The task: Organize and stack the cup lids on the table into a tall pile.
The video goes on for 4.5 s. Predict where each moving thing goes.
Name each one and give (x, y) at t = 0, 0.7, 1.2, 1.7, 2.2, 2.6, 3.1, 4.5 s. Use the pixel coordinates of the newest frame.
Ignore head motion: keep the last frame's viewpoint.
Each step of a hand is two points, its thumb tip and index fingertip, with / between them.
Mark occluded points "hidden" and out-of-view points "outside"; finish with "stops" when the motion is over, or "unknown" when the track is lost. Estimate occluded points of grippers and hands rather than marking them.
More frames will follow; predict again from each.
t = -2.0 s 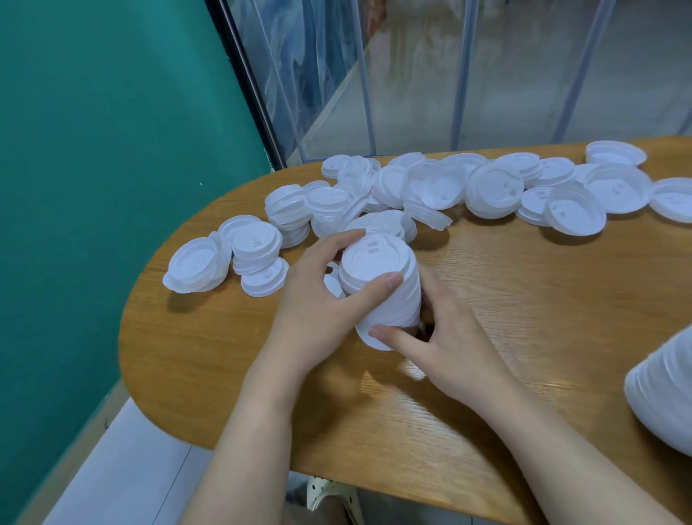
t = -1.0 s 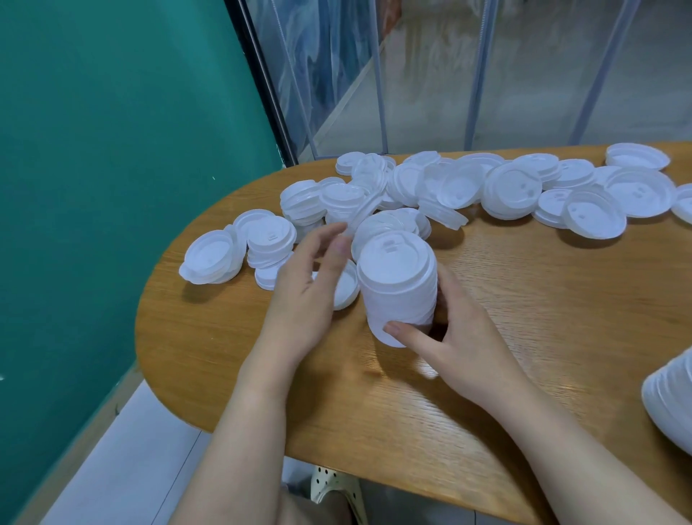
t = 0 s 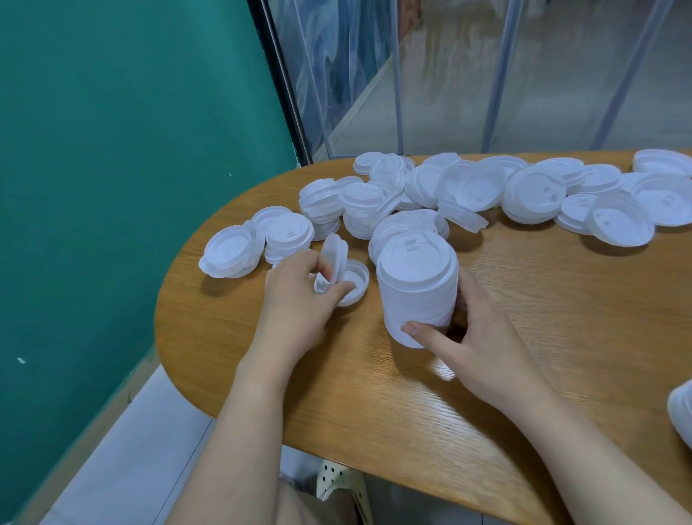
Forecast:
white plastic cup lid: (334, 260) (372, 212) (417, 258) (420, 260) (415, 257) (415, 257) (415, 257) hidden
white plastic cup lid: (348, 284) (348, 284) (348, 284) (348, 284) (348, 284) (344, 281) (330, 225) (415, 249)
left hand: (351, 282)/(332, 283) (342, 217)/(344, 204) (391, 243)/(393, 260) (394, 244)/(390, 256) (343, 264)/(339, 270) (350, 299)/(343, 299) (328, 244)/(319, 241) (420, 245)/(395, 215)

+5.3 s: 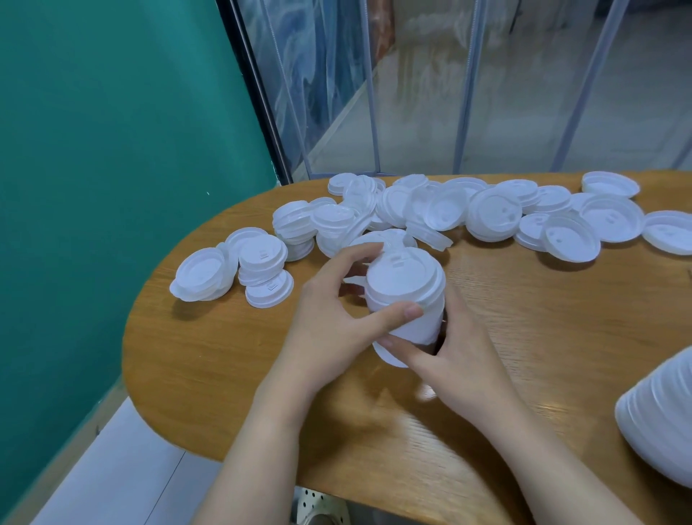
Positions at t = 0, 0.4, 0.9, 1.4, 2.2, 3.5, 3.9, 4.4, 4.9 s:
white plastic cup lid: (403, 275) (451, 276) (451, 276) (451, 276) hidden hidden hidden hidden hidden
white plastic cup lid: (374, 241) (375, 257) (370, 266) (357, 257) (455, 265) (461, 272) (461, 272) hidden hidden
white plastic cup lid: hidden hidden hidden (390, 253) (390, 253) (367, 252) (429, 237) (462, 268) (462, 269)
left hand: (413, 306)/(388, 251) (406, 267)/(360, 233) (403, 286)/(349, 248) (392, 274)/(337, 225) (485, 308)/(448, 237) (388, 260)/(349, 232) (438, 263)/(391, 198) (470, 292)/(454, 247) (492, 290)/(461, 243)
right hand: (379, 342)/(407, 276) (413, 348)/(445, 277) (424, 346)/(457, 281) (426, 345)/(460, 280) (427, 344)/(460, 281) (426, 348)/(458, 280) (426, 345)/(458, 284) (426, 345)/(459, 285) (427, 343)/(462, 279)

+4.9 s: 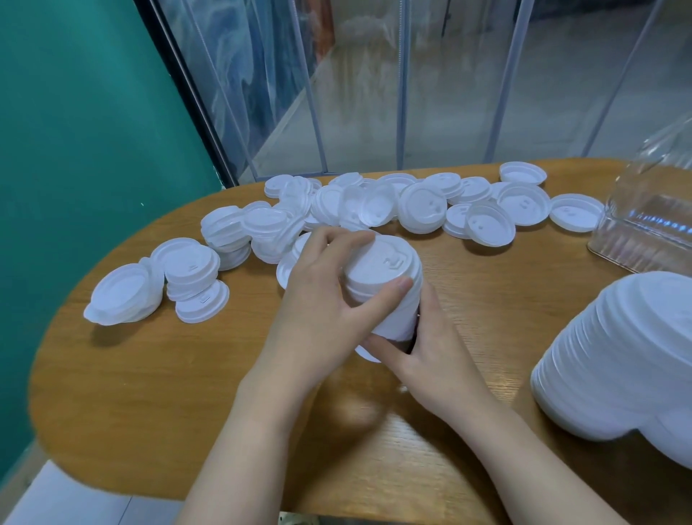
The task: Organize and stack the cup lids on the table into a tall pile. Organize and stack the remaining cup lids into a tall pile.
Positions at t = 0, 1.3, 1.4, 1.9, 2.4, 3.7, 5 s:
tall stack of white cup lids: (387, 303) (387, 303) (387, 303) (387, 303) (397, 306) (524, 379) hidden
white plastic cup lid: (301, 258) (294, 227) (305, 238) (367, 253) (396, 263) (538, 325) hidden
left hand: (407, 281)/(379, 237) (314, 240)/(269, 210) (324, 258)/(274, 218) (380, 278)/(356, 230) (355, 348)/(350, 279) (508, 409)/(486, 351) (206, 268)/(171, 254)
right hand: (356, 339)/(388, 272) (356, 343)/(385, 280) (356, 342)/(385, 278) (351, 339)/(380, 278) (369, 351)/(407, 287) (529, 436)/(549, 414) (286, 292)/(310, 253)

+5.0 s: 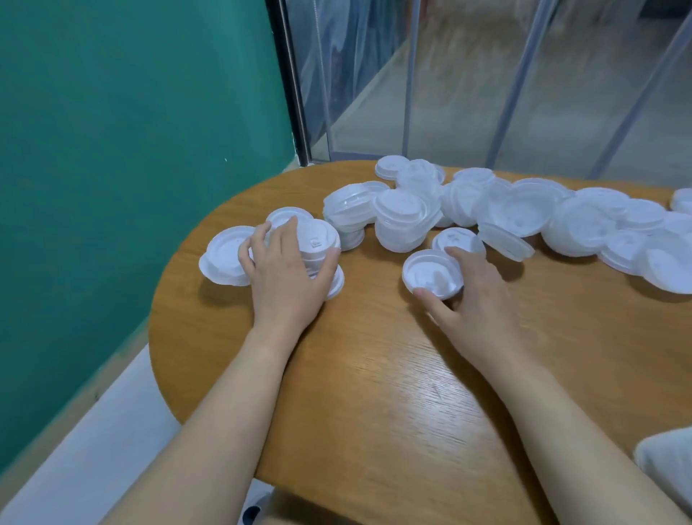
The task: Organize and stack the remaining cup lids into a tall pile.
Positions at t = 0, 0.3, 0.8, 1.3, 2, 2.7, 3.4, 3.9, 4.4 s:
white plastic cup lid: (316, 237) (320, 248) (374, 352) (367, 377) (367, 377) (367, 377) hidden hidden hidden
white plastic cup lid: (432, 274) (432, 274) (428, 279) (385, 290) (363, 327) (363, 348) (363, 348) hidden hidden
white plastic cup lid: hidden hidden (426, 304) (426, 304) (426, 304) (435, 296) (411, 313) (371, 343) (359, 357)
left hand: (331, 248)/(295, 225) (338, 261)/(298, 235) (391, 362)/(353, 297) (398, 327)/(367, 262) (385, 350)/(366, 289) (387, 385)/(356, 315) (385, 382)/(354, 320) (384, 394)/(345, 304) (379, 388)/(351, 321)
right hand: (416, 292)/(445, 254) (413, 301)/(442, 251) (416, 293)/(440, 253) (391, 313)/(400, 261) (413, 303)/(422, 272) (428, 287)/(437, 251) (395, 319)/(411, 273) (366, 363)/(373, 303) (356, 380)/(358, 317)

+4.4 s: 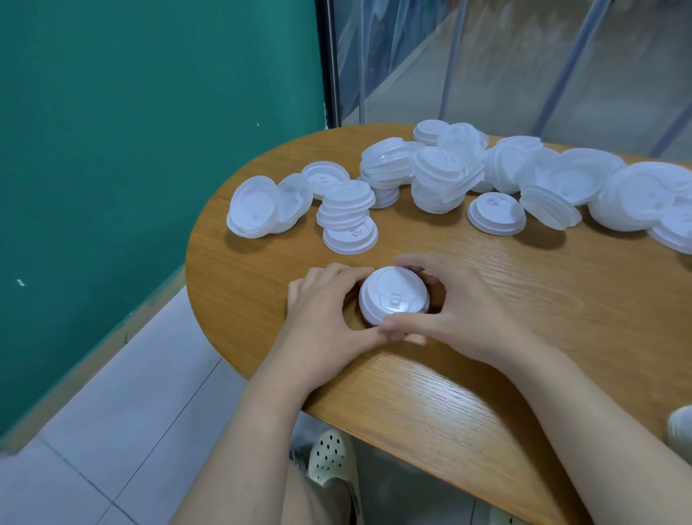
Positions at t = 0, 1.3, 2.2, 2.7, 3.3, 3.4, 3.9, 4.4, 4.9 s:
white plastic cup lid: (348, 196) (340, 260) (338, 269) (335, 274) (335, 274) hidden hidden hidden hidden
white plastic cup lid: (343, 214) (343, 214) (343, 214) (343, 214) (346, 233) (343, 241) (339, 266) stops
left hand: (407, 333)/(383, 270) (346, 301)/(300, 244) (353, 299)/(319, 249) (351, 293)/(319, 252) (346, 292)/(311, 249) (345, 295)/(314, 256) (345, 293)/(314, 257) (344, 301)/(313, 258) (348, 298)/(316, 250)
right hand: (385, 323)/(391, 266) (343, 285)/(348, 236) (335, 288)/(340, 247) (333, 221)/(361, 188) (345, 255)/(354, 215) (343, 272)/(350, 226) (342, 293)/(347, 243) (340, 293)/(346, 239) (336, 297)/(346, 241)

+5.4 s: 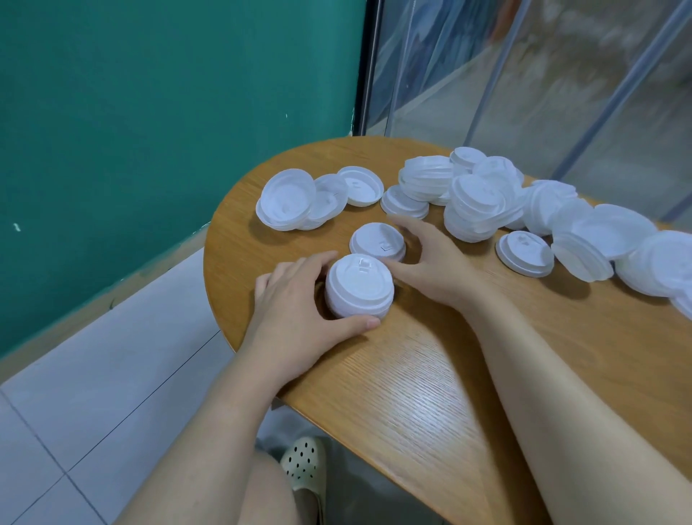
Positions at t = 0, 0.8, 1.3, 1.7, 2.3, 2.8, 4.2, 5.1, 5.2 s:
white plastic cup lid: (377, 242) (364, 277) (362, 277) (363, 279) (361, 283) (361, 283) (361, 283) (361, 283) hidden
white plastic cup lid: (327, 199) (327, 199) (327, 199) (327, 199) (327, 199) (324, 199) (423, 221) (377, 254) (364, 267)
right hand: (373, 261)/(387, 216) (362, 308)/(373, 253) (358, 306)/(369, 253) (363, 301)/(373, 255) (375, 256)/(371, 247) (338, 191)/(345, 201) (439, 245)/(442, 244) (375, 273)/(394, 235) (364, 285)/(380, 242)

